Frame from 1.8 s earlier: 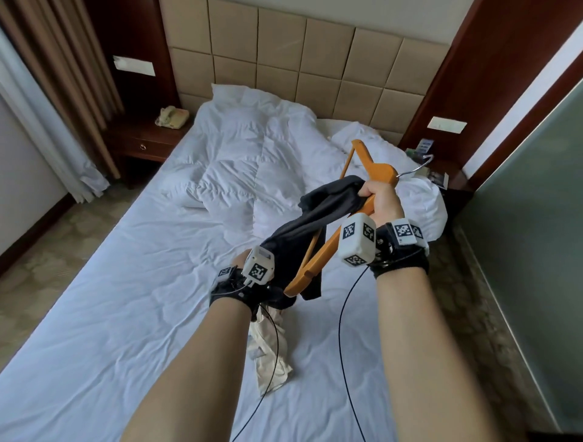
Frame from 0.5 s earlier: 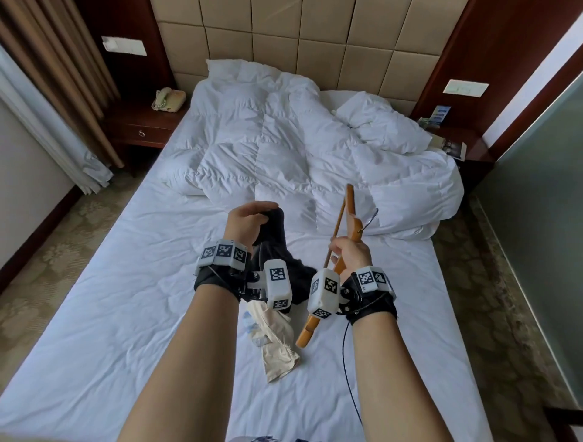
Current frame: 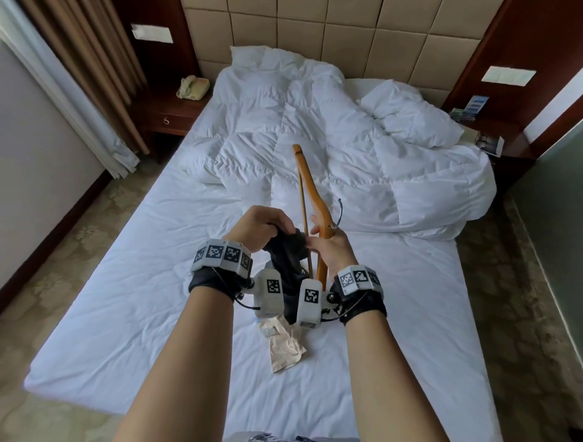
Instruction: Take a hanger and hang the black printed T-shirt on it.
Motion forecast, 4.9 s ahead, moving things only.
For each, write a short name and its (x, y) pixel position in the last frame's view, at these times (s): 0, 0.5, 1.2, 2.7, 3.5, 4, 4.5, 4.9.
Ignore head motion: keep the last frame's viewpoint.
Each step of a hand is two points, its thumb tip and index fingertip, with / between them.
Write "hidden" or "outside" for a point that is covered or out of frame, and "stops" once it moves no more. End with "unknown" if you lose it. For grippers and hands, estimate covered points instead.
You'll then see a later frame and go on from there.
black printed T-shirt: (289, 264) (278, 260) (286, 262) (282, 264) (273, 251) (281, 279) (278, 251) (292, 307)
wooden hanger with metal hook: (322, 223) (306, 237) (319, 220) (307, 213) (293, 208) (290, 153) (297, 121) (352, 118)
left hand: (265, 235)/(289, 234) (257, 235)/(270, 223) (276, 224)/(274, 236) (268, 221)/(267, 240) (241, 203)/(253, 211) (247, 169)/(242, 166) (273, 126)/(277, 138) (305, 124)/(309, 128)
right hand: (299, 241)/(307, 235) (291, 253)/(298, 251) (299, 238)/(308, 236) (288, 231)/(296, 231) (275, 222)/(286, 223) (273, 180)/(278, 173) (284, 162)/(277, 149) (336, 156)/(327, 151)

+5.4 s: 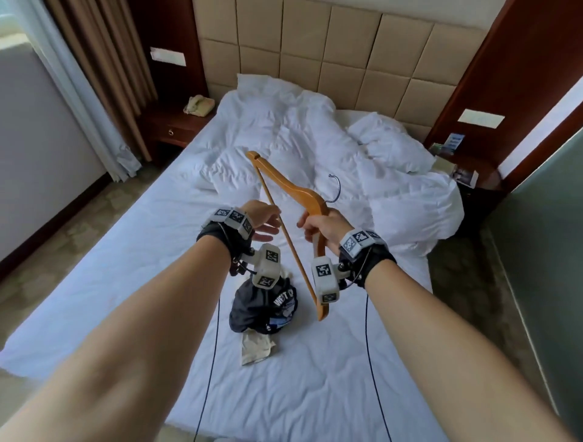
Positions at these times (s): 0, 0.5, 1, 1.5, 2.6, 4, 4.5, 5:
black printed T-shirt: (264, 308) (264, 308) (267, 306) (265, 297) (286, 273) (197, 247) (202, 266) (187, 278)
wooden hanger with metal hook: (309, 205) (291, 240) (284, 258) (281, 259) (321, 187) (261, 91) (262, 142) (286, 203)
left hand: (280, 212)/(278, 220) (252, 265)/(255, 264) (260, 275)/(263, 265) (253, 264)/(257, 262) (264, 183)/(291, 177) (205, 135)/(213, 135) (179, 156)/(193, 136) (148, 160)/(145, 149)
right hand: (308, 229)/(305, 224) (285, 253)/(286, 251) (278, 268)/(278, 265) (274, 267)/(276, 265) (305, 208)/(310, 201) (254, 122)/(251, 125) (268, 128)/(264, 151) (299, 185)/(285, 208)

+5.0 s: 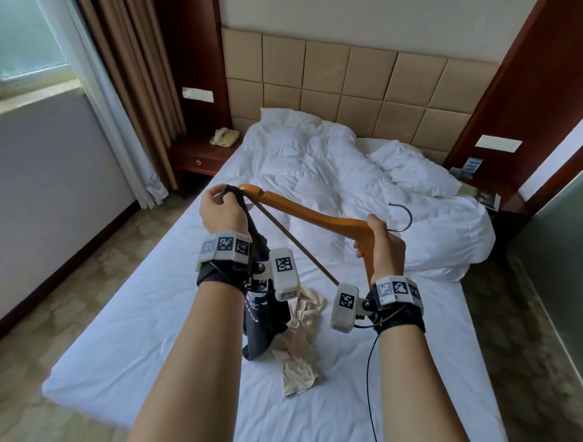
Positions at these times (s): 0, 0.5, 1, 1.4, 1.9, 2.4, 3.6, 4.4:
black printed T-shirt: (261, 305) (249, 313) (263, 306) (293, 268) (327, 272) (355, 277) (416, 250) (404, 244)
wooden hanger with metal hook: (355, 232) (344, 238) (315, 231) (319, 235) (351, 245) (387, 195) (467, 136) (438, 132)
left hand: (227, 195)/(227, 185) (238, 206)/(248, 198) (273, 216)/(276, 215) (306, 212)/(308, 220) (360, 229)/(356, 237) (420, 196)/(374, 199) (495, 114)/(450, 127) (458, 105)/(421, 121)
right hand: (368, 215)/(355, 237) (356, 219)/(345, 241) (327, 212)/(324, 234) (316, 247)/(321, 226) (335, 244)/(346, 244) (376, 205)/(395, 200) (477, 173)/(478, 193) (499, 187)/(503, 189)

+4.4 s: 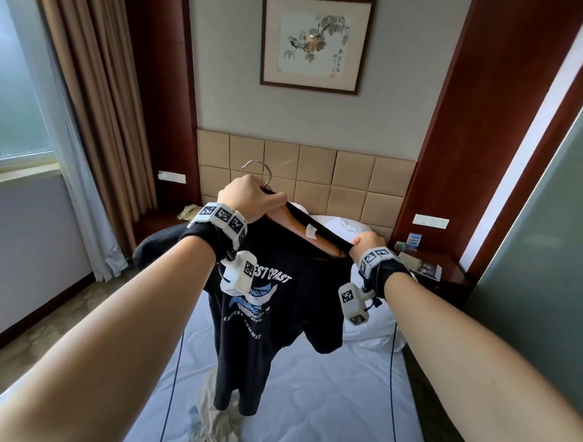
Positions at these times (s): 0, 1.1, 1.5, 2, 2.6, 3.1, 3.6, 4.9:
black printed T-shirt: (269, 301) (253, 309) (226, 306) (201, 315) (195, 334) (189, 339) (191, 343) (195, 342)
wooden hanger with metal hook: (275, 211) (258, 210) (248, 211) (229, 225) (218, 251) (227, 255) (231, 254) (199, 258)
left hand: (284, 194)/(263, 204) (255, 190)/(249, 213) (203, 213)/(199, 236) (176, 243)/(172, 254) (185, 267)/(177, 267) (158, 254)/(165, 252) (150, 264)/(159, 276) (197, 249)/(185, 264)
right hand: (355, 254)/(354, 255) (278, 235)/(278, 229) (270, 232)/(273, 230) (249, 249)/(251, 246) (236, 274)/(236, 268) (241, 278)/(240, 274) (245, 276)/(247, 272) (284, 304)/(276, 317)

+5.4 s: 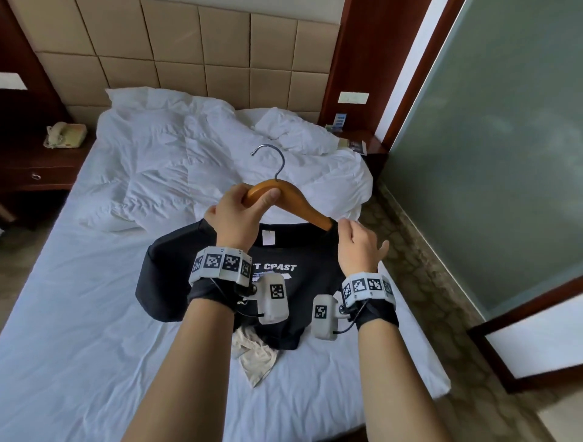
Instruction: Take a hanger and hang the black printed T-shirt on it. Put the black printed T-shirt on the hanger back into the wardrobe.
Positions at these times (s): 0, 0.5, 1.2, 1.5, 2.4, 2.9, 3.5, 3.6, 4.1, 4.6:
black printed T-shirt: (282, 278) (409, 314) outside outside outside outside outside outside outside outside
wooden hanger with metal hook: (276, 195) (431, 225) outside outside outside hidden outside outside outside hidden
left hand: (273, 185)/(258, 202) (444, 218)/(416, 228) outside outside outside outside outside outside outside outside
right hand: (347, 222)/(340, 242) (443, 256)/(452, 261) outside outside unknown

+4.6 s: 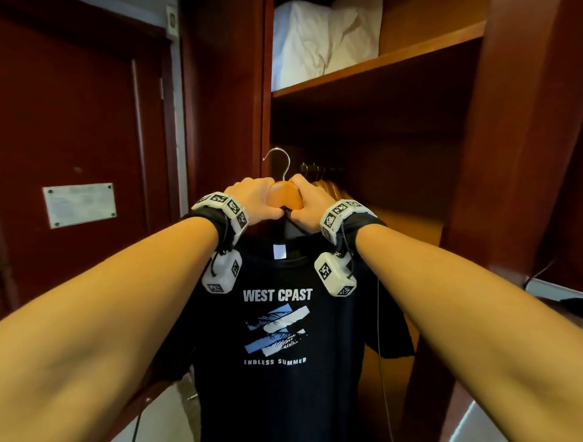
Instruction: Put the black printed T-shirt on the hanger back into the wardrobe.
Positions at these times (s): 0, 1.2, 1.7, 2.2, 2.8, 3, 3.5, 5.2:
black printed T-shirt: (278, 337) (356, 296) (356, 293) (329, 274) (311, 253) (310, 249) (309, 252) (294, 259)
wooden hanger with metal hook: (284, 195) (354, 220) (346, 218) (335, 201) (323, 181) (318, 179) (313, 181) (313, 184)
left hand: (285, 214)/(272, 200) (323, 218)/(324, 220) (316, 214)/(310, 218) (316, 208)/(314, 211) (310, 180)/(298, 181) (314, 185)/(302, 182) (313, 186)/(300, 177) (304, 197)/(306, 190)
right hand: (291, 215)/(289, 190) (362, 230)/(360, 221) (355, 227)/(353, 219) (335, 210)/(340, 198) (324, 189)/(329, 181) (318, 185)/(323, 177) (311, 189)/(315, 182) (308, 200)/(317, 191)

